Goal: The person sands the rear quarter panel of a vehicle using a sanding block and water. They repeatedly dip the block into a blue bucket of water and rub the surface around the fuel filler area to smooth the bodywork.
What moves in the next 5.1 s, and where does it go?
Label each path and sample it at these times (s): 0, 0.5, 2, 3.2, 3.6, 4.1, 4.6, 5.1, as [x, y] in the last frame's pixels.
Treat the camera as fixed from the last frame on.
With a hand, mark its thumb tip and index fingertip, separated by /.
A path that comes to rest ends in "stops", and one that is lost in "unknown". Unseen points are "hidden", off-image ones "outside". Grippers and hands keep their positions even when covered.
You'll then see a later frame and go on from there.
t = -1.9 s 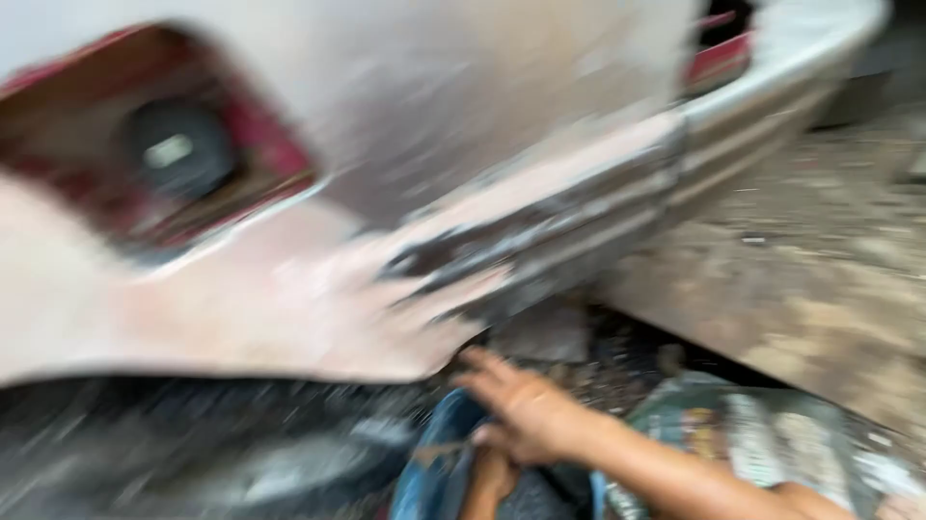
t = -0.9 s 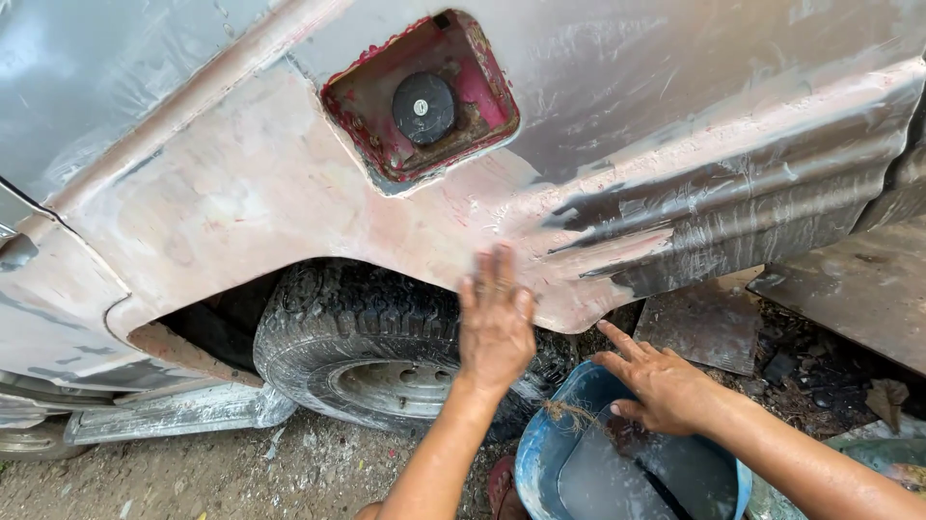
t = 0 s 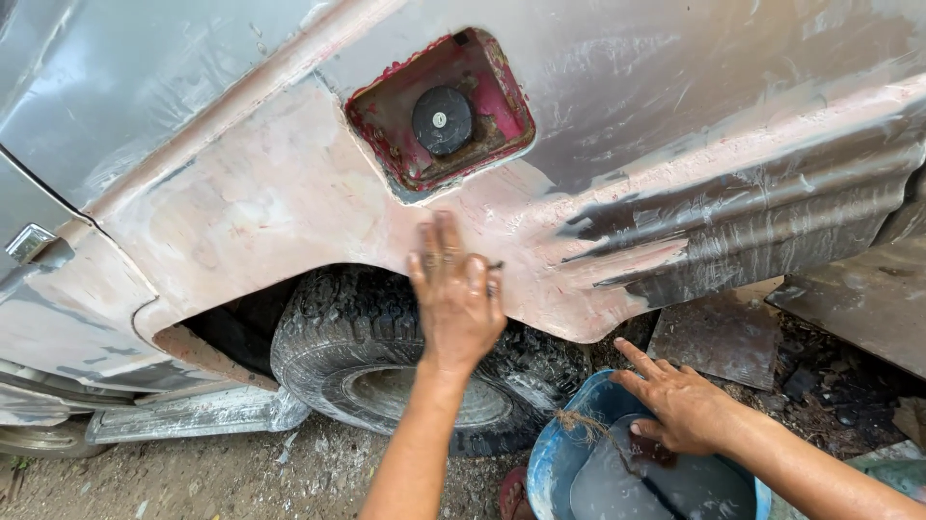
black and yellow sanding block with sandpaper: [491, 270] [543, 283] [515, 267] hidden [607, 397] [595, 403] [563, 376] [586, 363]
left hand: [493, 266]/[482, 267] [546, 286]/[530, 281] [518, 266]/[504, 269] [602, 415]/[597, 412] [602, 404]/[599, 393] [584, 412]/[589, 406] [556, 376]/[556, 365] [564, 376]/[563, 361]
right hand: [642, 427]/[618, 376] [645, 425]/[621, 375] [649, 426]/[620, 378] [583, 294]/[578, 251] [503, 241]/[513, 183] [505, 244]/[510, 194] [567, 357]/[575, 340] [610, 353]/[601, 354]

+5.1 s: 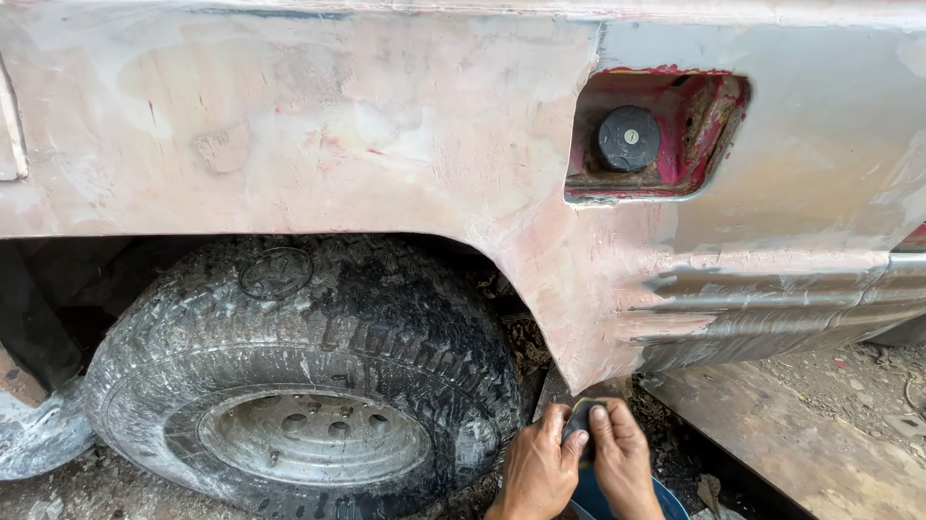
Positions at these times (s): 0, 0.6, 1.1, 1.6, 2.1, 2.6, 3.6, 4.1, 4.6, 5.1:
black and yellow sanding block with sandpaper: [582, 420] [615, 266] [613, 243] [610, 250] [604, 240] [610, 245] [615, 230] [620, 236] [614, 237] [628, 238]
left hand: [575, 433]/[569, 416] [565, 432]/[562, 433] [570, 432]/[565, 434] [580, 441]/[572, 444] [576, 438]/[572, 438] [571, 439]/[562, 445] [546, 434]/[542, 433] [541, 431]/[536, 429] [527, 436]/[535, 426] [535, 438]/[538, 440]
right hand: [595, 412]/[581, 413] [607, 239]/[629, 232] [599, 226]/[636, 191] [595, 237]/[641, 195] [585, 230]/[631, 188] [601, 228]/[638, 204] [622, 220]/[708, 212] [621, 230]/[656, 227] [608, 225]/[633, 237] [630, 216]/[663, 241]

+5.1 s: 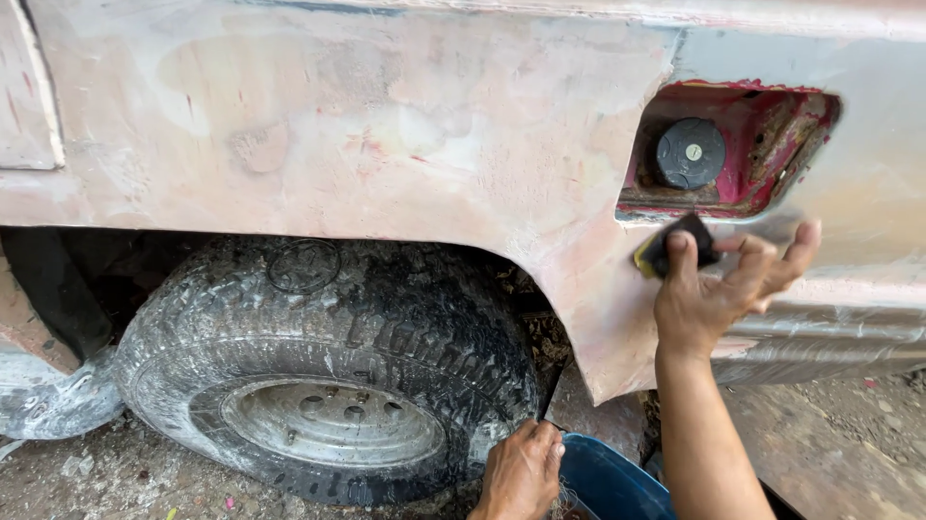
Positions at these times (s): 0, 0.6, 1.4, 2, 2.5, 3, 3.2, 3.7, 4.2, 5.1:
black and yellow sanding block with sandpaper: [676, 247] [661, 263] [673, 248] [652, 290] [656, 267] [639, 268] [641, 258] [644, 273] [649, 286] [632, 256]
right hand: [682, 224]/[715, 253] [666, 243]/[705, 268] [671, 227]/[711, 257] [643, 277]/[688, 293] [649, 247]/[693, 259] [629, 245]/[671, 258] [631, 232]/[682, 247] [631, 248]/[691, 262] [648, 279]/[654, 271] [583, 287]/[637, 248]

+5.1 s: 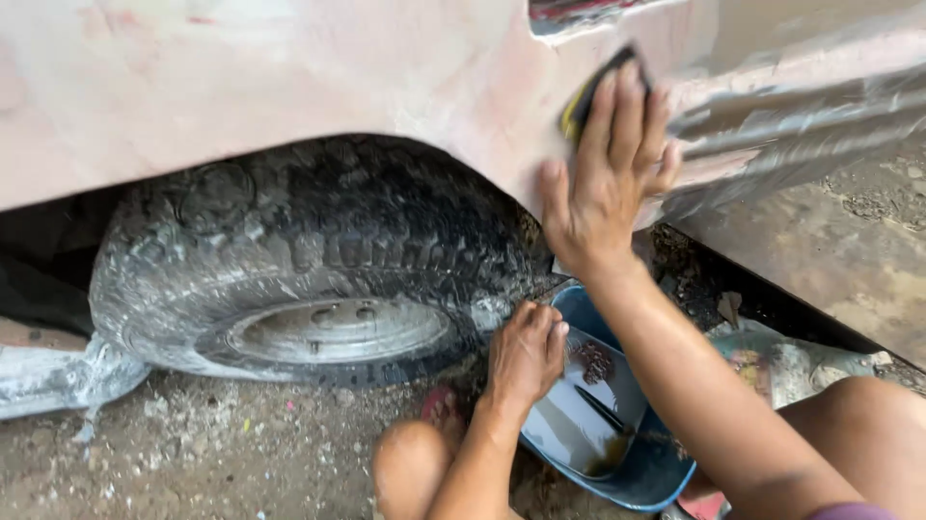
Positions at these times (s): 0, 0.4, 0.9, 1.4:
black and yellow sanding block with sandpaper: [603, 98] [609, 121] [615, 113] [608, 124]
right hand: [548, 155]/[609, 86] [554, 176]/[608, 107] [546, 174]/[610, 106] [569, 164]/[593, 129]

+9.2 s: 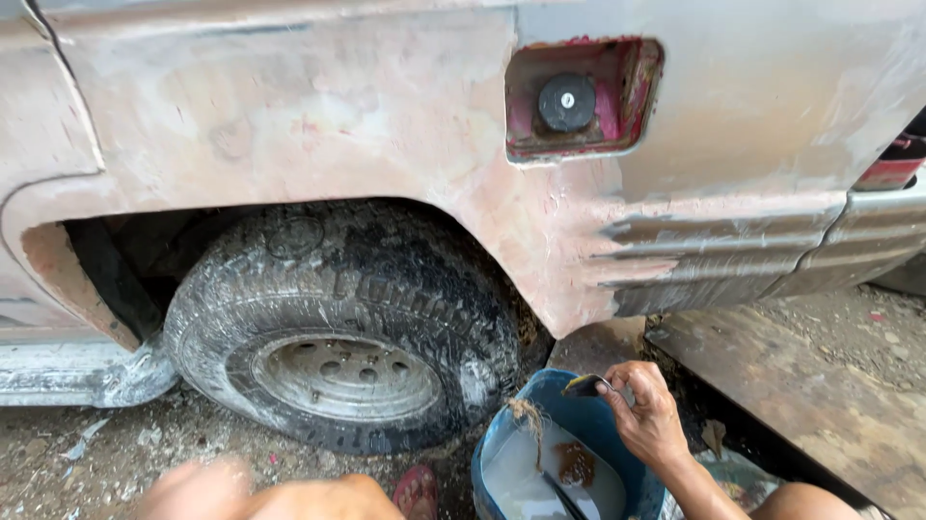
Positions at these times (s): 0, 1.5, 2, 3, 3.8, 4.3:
black and yellow sanding block with sandpaper: [584, 386] [530, 348] [532, 224] [529, 230] [548, 243] [542, 232]
left hand: [291, 445]/[317, 438] [522, 356]/[528, 351] [533, 222]/[526, 215] [531, 216]/[520, 228] [548, 225]/[535, 238] [549, 225]/[537, 237]
right hand: [603, 389]/[615, 391] [552, 357]/[549, 352] [570, 340]/[566, 331] [583, 350]/[578, 338] stops

